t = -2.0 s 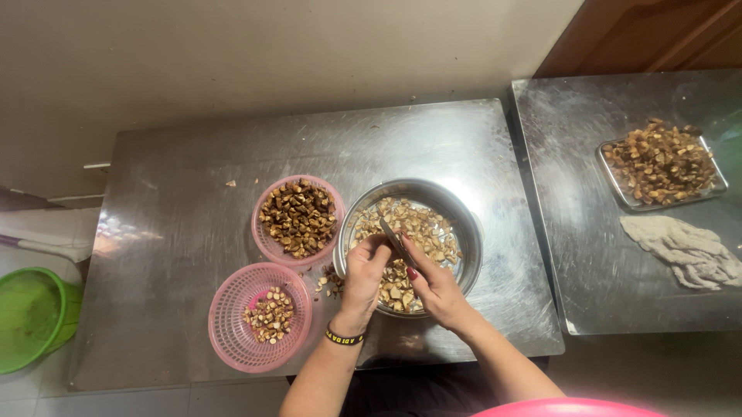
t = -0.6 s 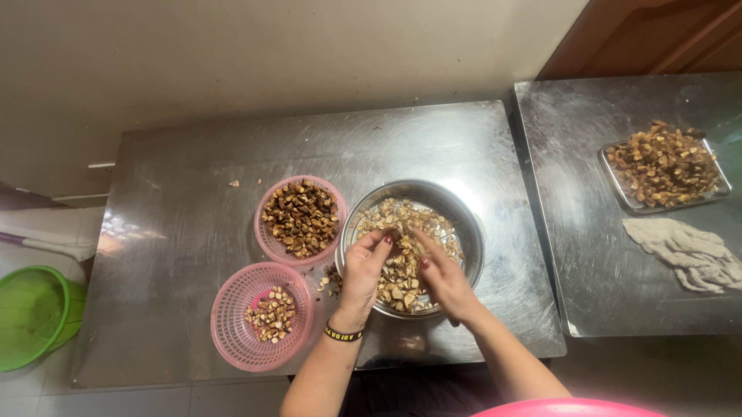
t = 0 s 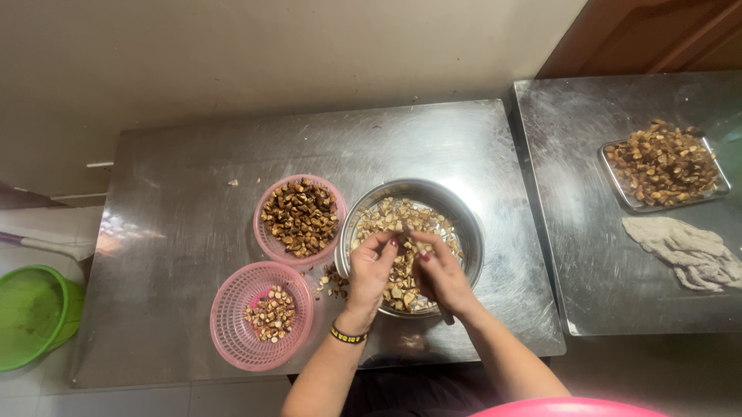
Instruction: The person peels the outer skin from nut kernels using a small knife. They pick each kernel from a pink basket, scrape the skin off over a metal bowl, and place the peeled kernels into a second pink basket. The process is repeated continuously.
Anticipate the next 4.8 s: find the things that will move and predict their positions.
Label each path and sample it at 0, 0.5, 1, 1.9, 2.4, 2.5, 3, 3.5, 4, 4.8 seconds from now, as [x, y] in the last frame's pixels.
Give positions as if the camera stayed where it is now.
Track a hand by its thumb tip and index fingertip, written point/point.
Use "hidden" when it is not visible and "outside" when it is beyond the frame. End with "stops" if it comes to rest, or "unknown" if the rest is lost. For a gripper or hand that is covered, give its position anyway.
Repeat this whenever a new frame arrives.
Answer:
small knife with brown handle: [423, 271] [410, 263] [423, 260] [411, 258] [417, 266] [408, 262] [420, 267] [408, 262] [436, 252] [446, 284]
brown nut kernel: [395, 237] [381, 240] [398, 235] [386, 243] [386, 231] [381, 238] [394, 240] [380, 242] [403, 225] hidden
left hand: [395, 245]/[400, 235] [390, 239]/[397, 231] [396, 242]/[401, 231] [394, 245]/[402, 240] [389, 237]/[394, 230] [389, 239]/[397, 232] [393, 241]/[399, 233] [389, 241]/[399, 235] [402, 230]/[409, 227] [320, 230]/[324, 223]
right hand: [421, 256]/[409, 237] [412, 274]/[406, 236] [424, 253]/[410, 237] [409, 266]/[409, 237] [415, 258]/[412, 226] [407, 267]/[403, 233] [416, 256]/[404, 238] [405, 270]/[404, 233] [437, 242]/[421, 225] [439, 261]/[430, 241]

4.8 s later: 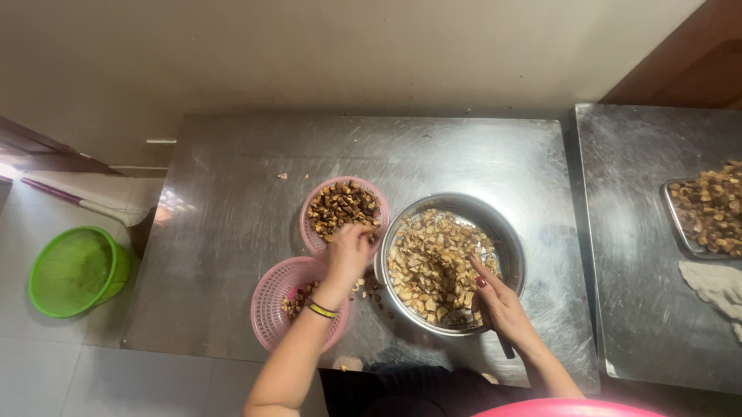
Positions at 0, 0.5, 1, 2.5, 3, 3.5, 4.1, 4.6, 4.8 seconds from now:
small knife with brown handle: [486, 306] [476, 308] [456, 296] [442, 301] [433, 288] [433, 283] [446, 283] [471, 279] [459, 277]
brown nut kernel: hidden hidden [341, 233] [412, 260] [408, 271] [402, 272] [414, 266] [432, 258] [427, 256]
left hand: [365, 234]/[369, 228] [355, 246]/[356, 235] [346, 228]/[346, 228] [410, 266]/[416, 251] [411, 271]/[416, 263] [414, 275]/[419, 267] [425, 271]/[433, 251] [427, 264]/[439, 253] [424, 261]/[433, 249]
right hand: [481, 282]/[473, 259] [470, 287]/[463, 263] [454, 285]/[441, 263] [449, 295]/[427, 265] [433, 299]/[429, 259] [432, 295]/[429, 261] [446, 298]/[445, 258] [474, 269]/[457, 247] [458, 288]/[454, 248]

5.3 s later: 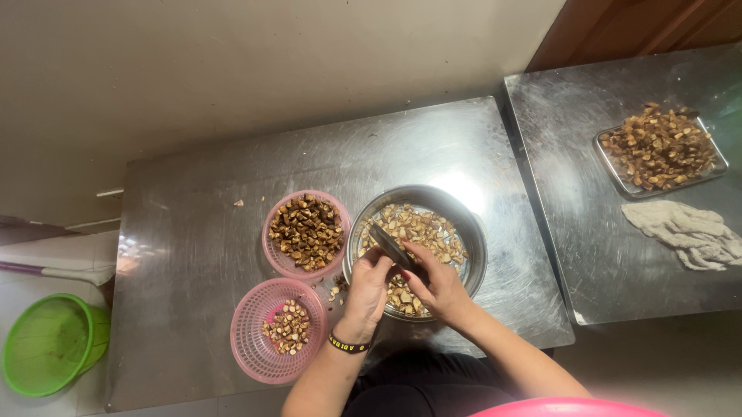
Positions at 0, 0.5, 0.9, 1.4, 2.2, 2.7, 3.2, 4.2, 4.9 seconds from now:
small knife with brown handle: [409, 264] [431, 264] [416, 262] [415, 261] [449, 271] [452, 282] [450, 287] [422, 291] [424, 285]
brown nut kernel: [385, 255] [389, 240] [385, 247] [386, 251] hidden hidden hidden hidden hidden
brown nut kernel: hidden hidden hidden hidden hidden hidden [318, 243] [344, 245] [386, 253]
left hand: [389, 254]/[394, 245] [387, 245]/[394, 235] [393, 246]/[399, 230] [395, 251]/[399, 235] [363, 262]/[366, 252] [323, 276]/[322, 272] [328, 240]/[326, 234] [344, 252]/[351, 240] [382, 260]/[387, 250]
right hand: [405, 274]/[408, 241] [421, 257]/[409, 228] [421, 272]/[407, 239] [418, 271]/[408, 242] [441, 252]/[429, 231] [442, 267]/[434, 246] [438, 269]/[428, 250] [414, 275]/[400, 250] [415, 269]/[400, 241]

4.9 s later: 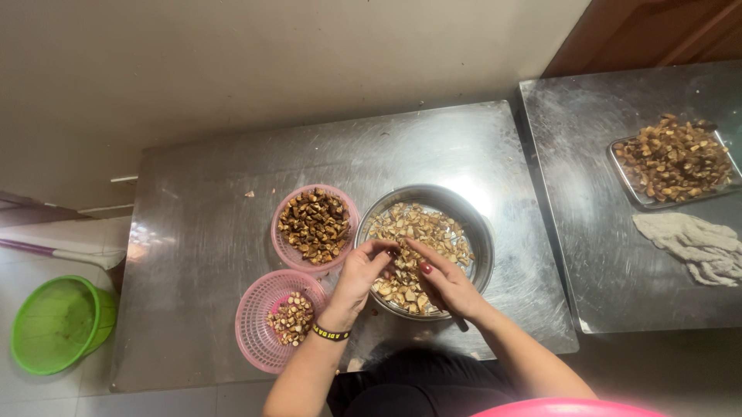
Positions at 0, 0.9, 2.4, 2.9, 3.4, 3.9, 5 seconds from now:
small knife with brown handle: [430, 283] [440, 274] [437, 279] [414, 268] [428, 277] [420, 275] [448, 264]
left hand: [389, 256]/[395, 247] [391, 248]/[394, 237] [396, 243]/[408, 238] [397, 249]/[412, 235] [401, 246]/[407, 251] [393, 248]/[401, 231] [397, 243]/[405, 232]
right hand: [422, 267]/[409, 238] [432, 256]/[426, 229] [427, 266]/[420, 238] [413, 274]/[407, 247] [424, 262]/[415, 243] [418, 272]/[411, 244] [450, 247]/[429, 234]

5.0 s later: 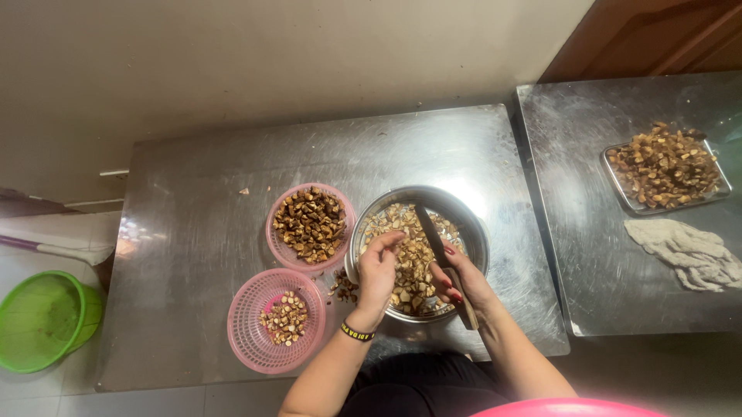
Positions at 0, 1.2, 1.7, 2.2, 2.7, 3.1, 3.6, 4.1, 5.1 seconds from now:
small knife with brown handle: [445, 265] [430, 274] [447, 275] [449, 276] [436, 277] [407, 290] [397, 272] [419, 269] [407, 258]
brown nut kernel: hidden hidden hidden hidden [330, 236] [374, 250] [371, 258] [385, 247] [388, 253]
left hand: [394, 244]/[403, 233] [407, 252]/[409, 247] [398, 250]/[398, 245] [338, 228]/[334, 222] [336, 235]/[337, 227] [371, 255]/[377, 244] [377, 259]/[383, 249] [381, 250]/[387, 243] [395, 254]/[401, 244]
right hand: [447, 249]/[426, 235] [431, 264]/[417, 248] [446, 260]/[434, 243] [445, 265]/[438, 238] [432, 265]/[415, 252] [404, 289]/[390, 255] [394, 284]/[391, 244] [415, 256]/[403, 234] [405, 270]/[405, 244]

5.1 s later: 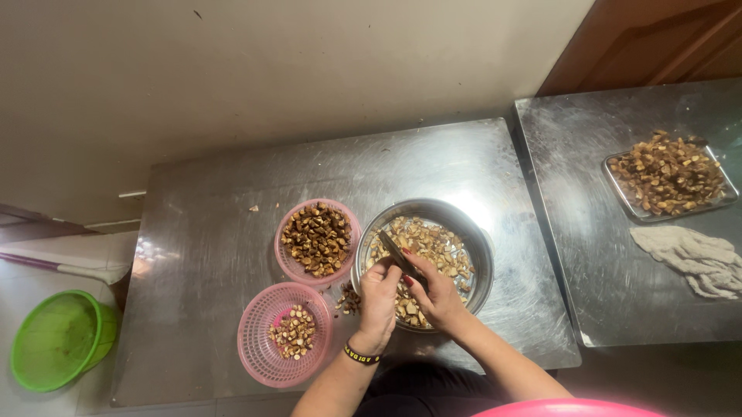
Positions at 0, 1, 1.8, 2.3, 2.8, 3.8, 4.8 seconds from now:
small knife with brown handle: [410, 269] [415, 277] [454, 274] [416, 280] [428, 279] [457, 286] [449, 297]
left hand: [399, 265]/[404, 256] [396, 265]/[406, 257] [386, 261]/[394, 254] [397, 269]/[403, 269] [396, 268]/[402, 261] [387, 262]/[397, 249] [339, 235]/[335, 228]
right hand: [408, 281]/[408, 254] [416, 287]/[407, 252] [445, 256]/[438, 236] [415, 291]/[410, 258] [428, 290]/[424, 254] [449, 270]/[443, 244] [441, 273]/[433, 251]

